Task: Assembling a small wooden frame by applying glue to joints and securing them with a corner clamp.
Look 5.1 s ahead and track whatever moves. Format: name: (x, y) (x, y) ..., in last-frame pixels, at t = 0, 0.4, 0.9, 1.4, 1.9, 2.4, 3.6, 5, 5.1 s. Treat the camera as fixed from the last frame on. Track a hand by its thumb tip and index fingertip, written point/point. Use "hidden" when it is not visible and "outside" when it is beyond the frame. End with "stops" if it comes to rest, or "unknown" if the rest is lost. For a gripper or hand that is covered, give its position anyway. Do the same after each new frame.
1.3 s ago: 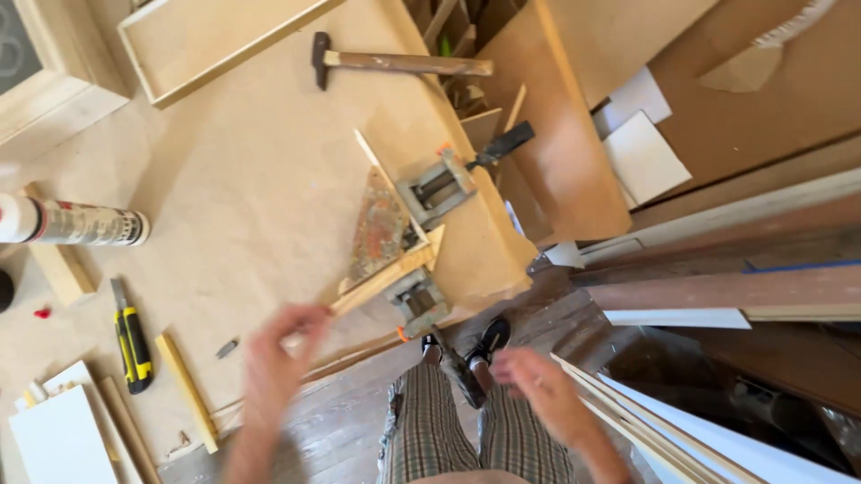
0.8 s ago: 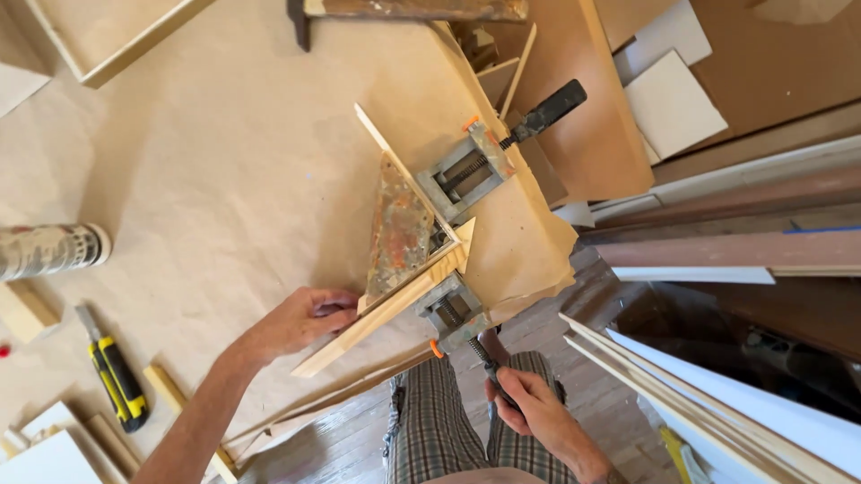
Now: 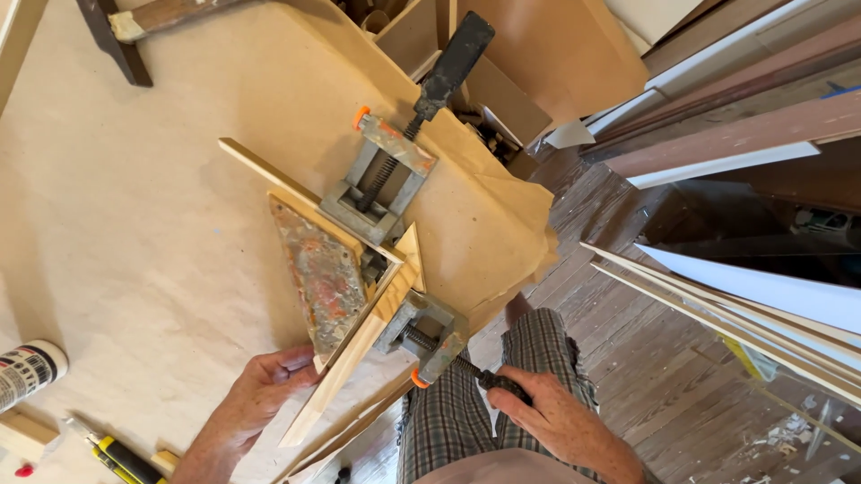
mitered pine wood strip: (350, 352) (348, 353) (346, 346) (347, 347) (348, 347) (349, 346) (349, 347) (364, 337) (361, 339)
left hand: (323, 376)/(337, 353) (321, 375)/(335, 354) (322, 370)/(337, 349) (321, 370)/(339, 352) (321, 371)/(335, 351) (323, 366)/(337, 352) (323, 366)/(341, 354) (419, 318)/(409, 258) (415, 319)/(410, 260)
right hand: (489, 390)/(489, 371) (490, 396)/(495, 371) (489, 397)/(491, 373) (489, 393)/(487, 377) (487, 401)/(493, 373) (487, 401)/(494, 374) (482, 399)/(484, 381) (470, 391)/(492, 381) (470, 394)/(498, 396)

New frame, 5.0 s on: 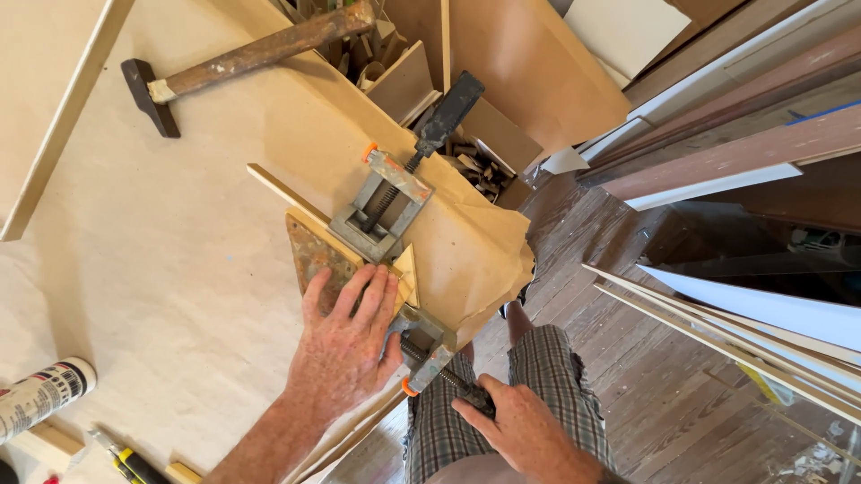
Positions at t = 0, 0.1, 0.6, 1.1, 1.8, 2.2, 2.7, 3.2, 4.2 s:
mitered pine wood strip: (352, 352) (350, 354) (353, 352) (350, 362) (344, 384) (344, 384) (344, 384) (344, 384) (332, 378)
black corner clamp screw handle: (482, 402) (480, 402) (497, 414) (497, 414) (497, 414) (497, 414) (497, 414) (497, 414) hidden
left hand: (401, 334)/(391, 279) (398, 335)/(392, 281) (383, 340)/(392, 279) (394, 289)/(391, 277) (471, 322)/(438, 259) (651, 409)/(578, 318) (697, 431)/(654, 339) (433, 326)/(407, 300) (393, 322)/(389, 301)
right hand: (455, 405)/(478, 397) (455, 408)/(482, 410) (431, 335)/(425, 276) (444, 289)/(443, 232) (536, 327)/(516, 279) (801, 378)/(625, 315) outside/(707, 228) (471, 349)/(460, 292) (427, 354)/(442, 271)

